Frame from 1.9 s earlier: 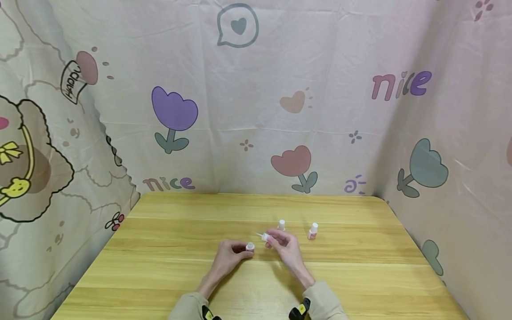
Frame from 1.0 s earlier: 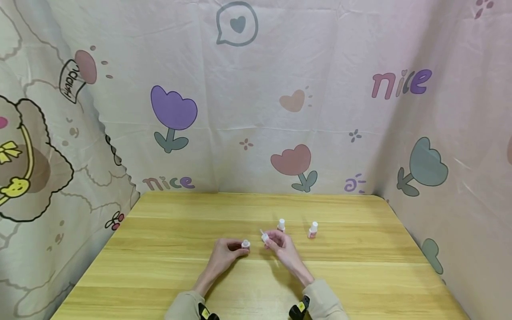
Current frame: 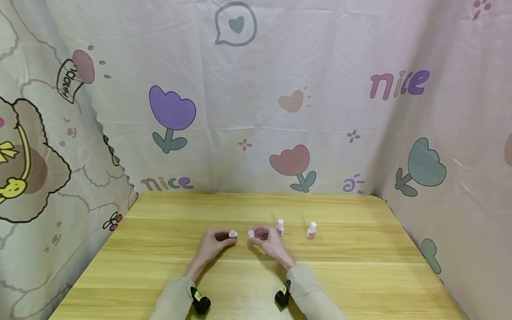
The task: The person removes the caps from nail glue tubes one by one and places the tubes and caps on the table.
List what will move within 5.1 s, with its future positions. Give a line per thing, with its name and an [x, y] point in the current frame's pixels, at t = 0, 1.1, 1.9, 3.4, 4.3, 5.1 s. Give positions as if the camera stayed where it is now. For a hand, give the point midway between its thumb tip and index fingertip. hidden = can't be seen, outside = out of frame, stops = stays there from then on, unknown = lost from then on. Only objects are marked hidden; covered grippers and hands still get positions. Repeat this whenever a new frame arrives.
white cap with brush: [251, 234] [243, 231] stops
left hand: [230, 240] [227, 235] [227, 233] [222, 230] [220, 224] [245, 228]
right hand: [245, 238] [235, 236] [234, 234] [238, 233] [250, 236] [279, 238]

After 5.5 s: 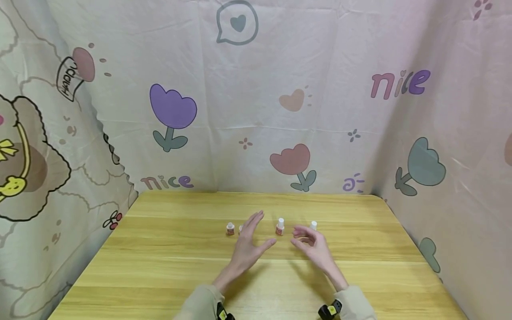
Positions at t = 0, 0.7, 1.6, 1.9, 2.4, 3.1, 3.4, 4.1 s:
pink nail glue bottle with white cap: [280, 227] [280, 227] [281, 230] [280, 232] [277, 236] [272, 243] stops
left hand: [264, 228] [274, 226] [277, 230] [279, 237] [276, 242] [270, 252] stops

